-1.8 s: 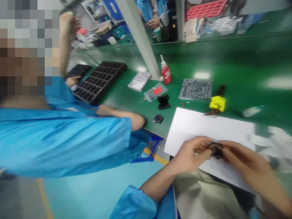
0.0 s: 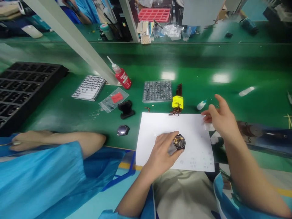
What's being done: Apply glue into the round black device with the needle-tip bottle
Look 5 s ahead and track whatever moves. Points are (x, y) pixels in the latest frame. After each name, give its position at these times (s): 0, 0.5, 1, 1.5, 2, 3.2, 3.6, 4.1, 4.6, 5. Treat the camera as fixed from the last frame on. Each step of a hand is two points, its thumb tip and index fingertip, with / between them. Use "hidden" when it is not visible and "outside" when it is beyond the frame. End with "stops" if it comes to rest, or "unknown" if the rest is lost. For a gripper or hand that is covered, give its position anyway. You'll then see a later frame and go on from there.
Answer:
small clear needle-tip glue bottle: (201, 105) (201, 105) (203, 111) (215, 132) (214, 141) (208, 140) (209, 140) (209, 142) stops
left hand: (179, 148)/(178, 134) (181, 151)/(179, 133) (180, 149)/(175, 133) (186, 149)/(182, 132) (186, 148)/(180, 132) (184, 149)/(181, 132) stops
right hand: (207, 105)/(212, 98) (210, 99)/(204, 100) (200, 103)/(199, 102) (220, 130)/(215, 130) (206, 143)/(208, 136) (202, 143)/(202, 134) (202, 143)/(202, 133) (201, 146)/(202, 135) stops

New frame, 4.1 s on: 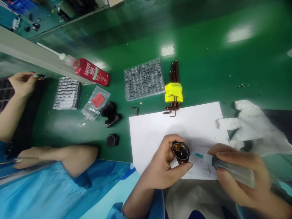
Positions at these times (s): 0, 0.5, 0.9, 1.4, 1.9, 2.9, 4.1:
round black watch-like device: (181, 151) (181, 152) (181, 152) (181, 152) (180, 153) (181, 154) (171, 155)
small clear needle-tip glue bottle: (232, 170) (231, 170) (230, 169) (230, 168) (231, 170) (231, 169) (207, 114)
left hand: (190, 166)/(184, 142) (191, 167)/(184, 143) (190, 167)/(184, 143) (190, 169)/(185, 144) (190, 170)/(184, 143) (190, 170)/(185, 145) (176, 165)/(172, 145)
right hand: (215, 168)/(218, 160) (218, 167)/(221, 162) (217, 165)/(219, 159) (219, 164)/(219, 159) (218, 167)/(218, 162) (217, 168)/(218, 161) (198, 125)/(207, 104)

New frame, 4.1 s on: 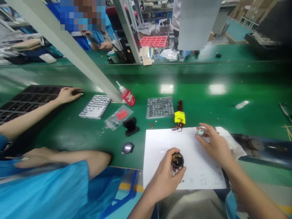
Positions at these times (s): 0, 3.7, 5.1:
round black watch-like device: (177, 161) (199, 157) hidden
left hand: (181, 169)/(178, 153) (203, 162)/(198, 149) unknown
right hand: (196, 136)/(200, 125) (287, 144)/(274, 144) (285, 146)/(282, 145)

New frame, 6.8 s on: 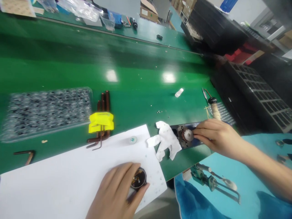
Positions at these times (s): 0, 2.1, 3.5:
round black watch-like device: (138, 178) (144, 178) (173, 169)
left hand: (144, 182)/(140, 167) (153, 189)/(146, 164) (180, 179)/(169, 156)
right hand: (196, 135)/(193, 135) (202, 175)/(197, 170) (180, 177)/(176, 180)

